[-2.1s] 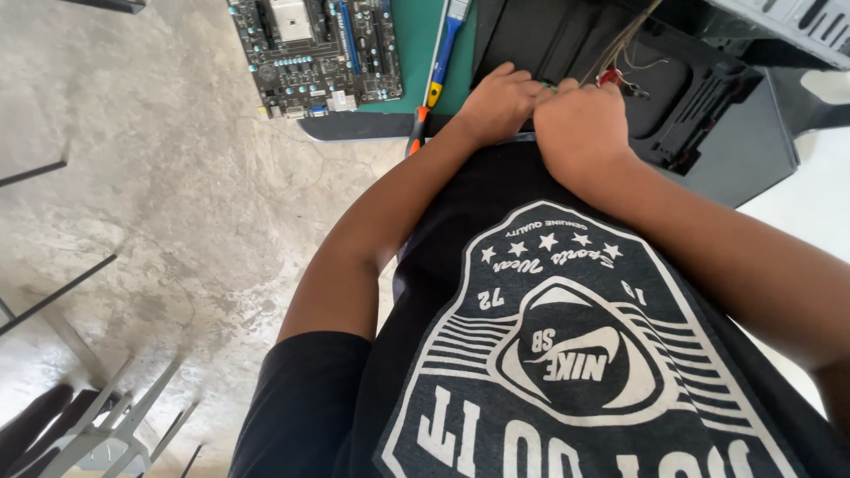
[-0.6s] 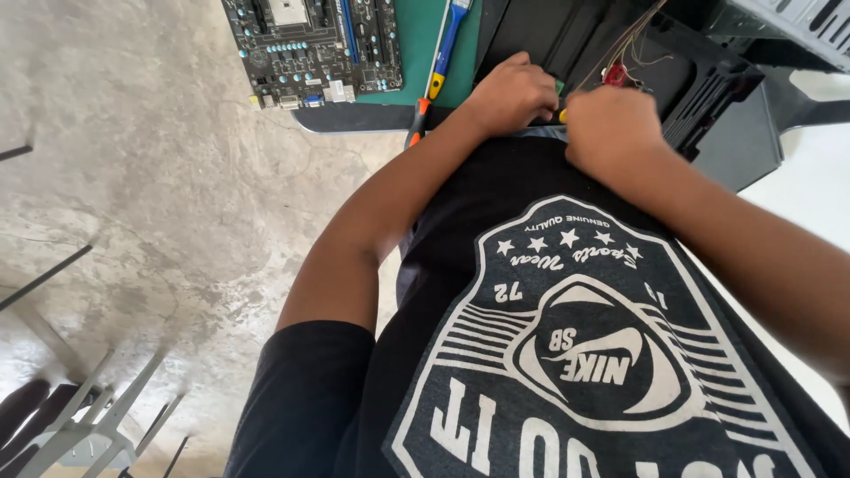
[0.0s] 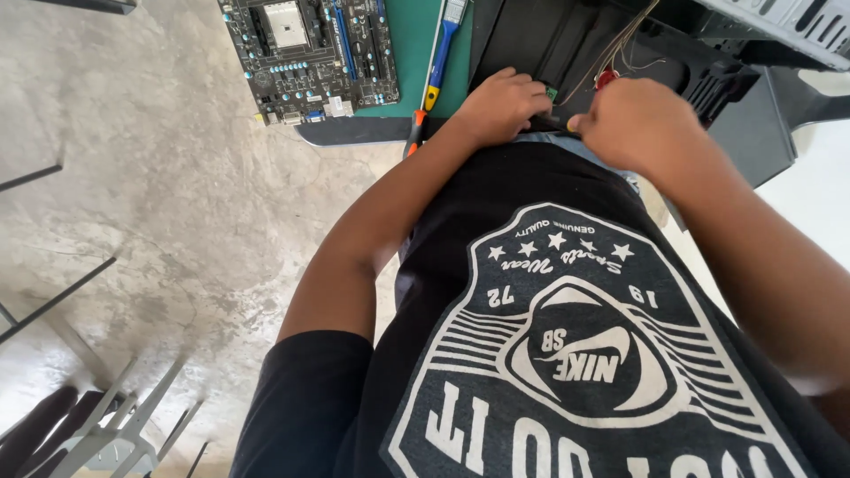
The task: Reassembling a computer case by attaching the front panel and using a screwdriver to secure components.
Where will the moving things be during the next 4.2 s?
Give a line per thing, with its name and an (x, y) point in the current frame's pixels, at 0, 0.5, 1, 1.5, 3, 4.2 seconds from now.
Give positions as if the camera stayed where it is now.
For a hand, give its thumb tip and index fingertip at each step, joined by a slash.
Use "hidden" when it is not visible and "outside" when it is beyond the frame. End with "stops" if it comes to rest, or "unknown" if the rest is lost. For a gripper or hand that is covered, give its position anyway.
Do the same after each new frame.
yellow-handled screwdriver: (568, 126) (461, 54) (464, 51) (468, 63) stops
red and black front panel: (614, 64) (612, 70) (613, 75) (639, 76) (790, 52) (662, 55)
metal computer case chassis: (770, 27) (770, 27) (770, 27) (770, 27) outside outside
left hand: (525, 124)/(541, 111) (426, 46)/(427, 42) (464, 69)/(458, 44) (489, 109)/(493, 102) outside (527, 55)/(459, 55)
right hand: (570, 121)/(605, 142) (464, 78)/(467, 64) (547, 137)/(559, 104) (657, 176)/(728, 122) outside (643, 75)/(652, 61)

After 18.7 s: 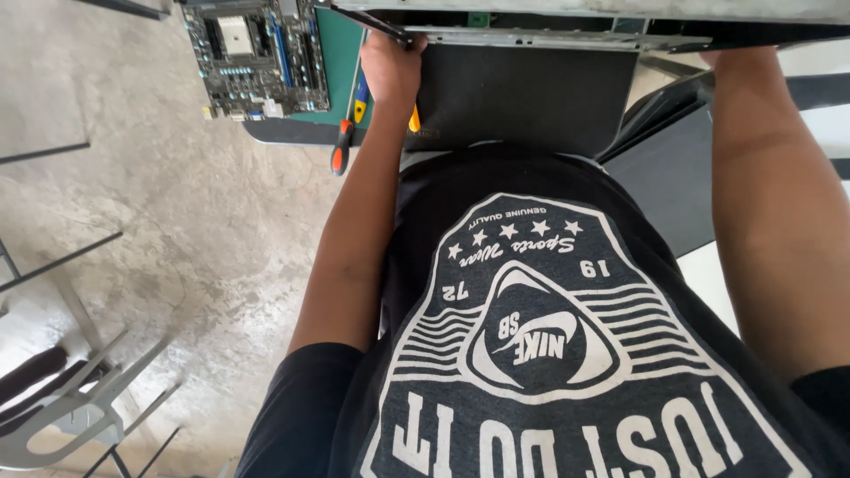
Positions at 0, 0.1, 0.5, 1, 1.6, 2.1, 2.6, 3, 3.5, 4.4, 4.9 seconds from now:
red and black front panel: (545, 24) (548, 16) (545, 20) (540, 32) (543, 26) outside (614, 27) (681, 53) outside outside outside
metal computer case chassis: (571, 19) (575, 6) outside outside outside outside outside outside outside outside outside
left hand: (423, 40)/(398, 40) (424, 36)/(403, 42) (417, 31)/(398, 30) (411, 37)/(390, 36) (502, 69)/(491, 17) (513, 24)/(496, 31) (537, 12)/(515, 8) (565, 3)/outside outside outside outside

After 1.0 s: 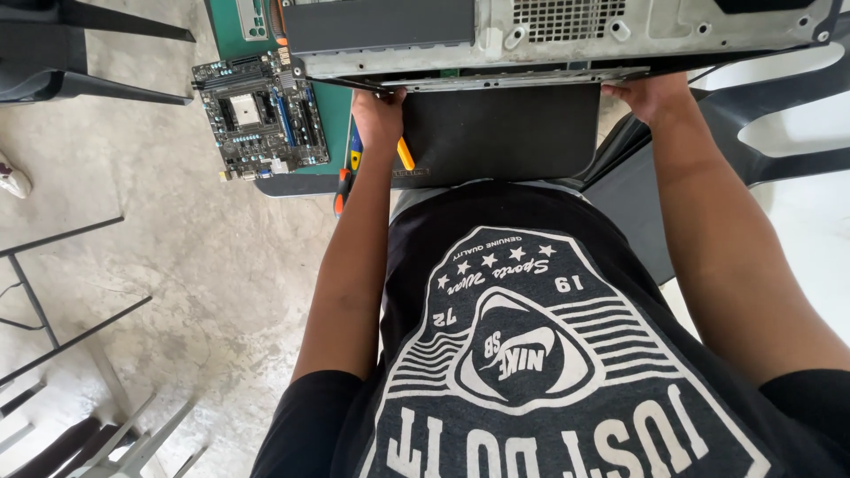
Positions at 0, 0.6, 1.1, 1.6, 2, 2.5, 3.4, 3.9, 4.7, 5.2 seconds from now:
red and black front panel: (518, 73) (520, 68) (526, 35) (580, 61) (641, 75) (784, 7) outside outside outside outside
metal computer case chassis: (558, 37) (544, 38) (496, 32) (484, 29) (482, 15) outside (554, 7) (563, 33) (540, 49) (512, 23)
left hand: (404, 92)/(386, 93) (485, 108)/(468, 67) (491, 70)/(476, 77) (507, 58)/(487, 57) (525, 48)/(491, 45) outside outside outside outside outside

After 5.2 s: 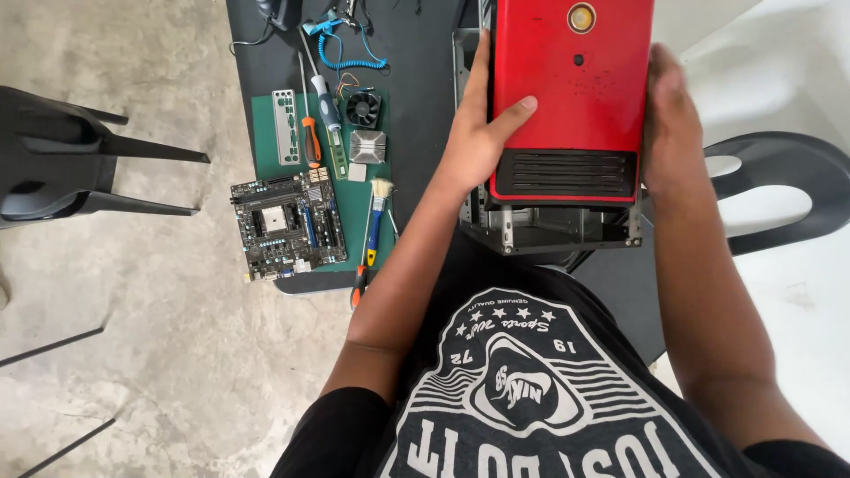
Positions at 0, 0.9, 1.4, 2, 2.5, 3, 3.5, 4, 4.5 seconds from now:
red and black front panel: (571, 86) (512, 115) (530, 116) (522, 95) (499, 98) (503, 142) (478, 177) (506, 184) (505, 193)
metal computer case chassis: (545, 206) (545, 206) (545, 206) (545, 206) (512, 172) (602, 99) (597, 155) (593, 176) (577, 174)
left hand: (531, 100)/(484, 35) (450, 171)/(432, 103) (485, 149)/(442, 95) (477, 123)/(433, 81) (454, 129)/(412, 83) (470, 127)/(455, 115) (474, 187)/(455, 172) (467, 180)/(444, 161) (465, 186)/(452, 181)
right hand: (667, 78)/(651, 46) (569, 169)/(602, 66) (592, 134)/(616, 72) (588, 83)/(585, 43) (545, 86)/(534, 63) (499, 178)/(494, 154) (477, 221)/(478, 191) (462, 282)/(448, 278) (520, 268)/(522, 244)

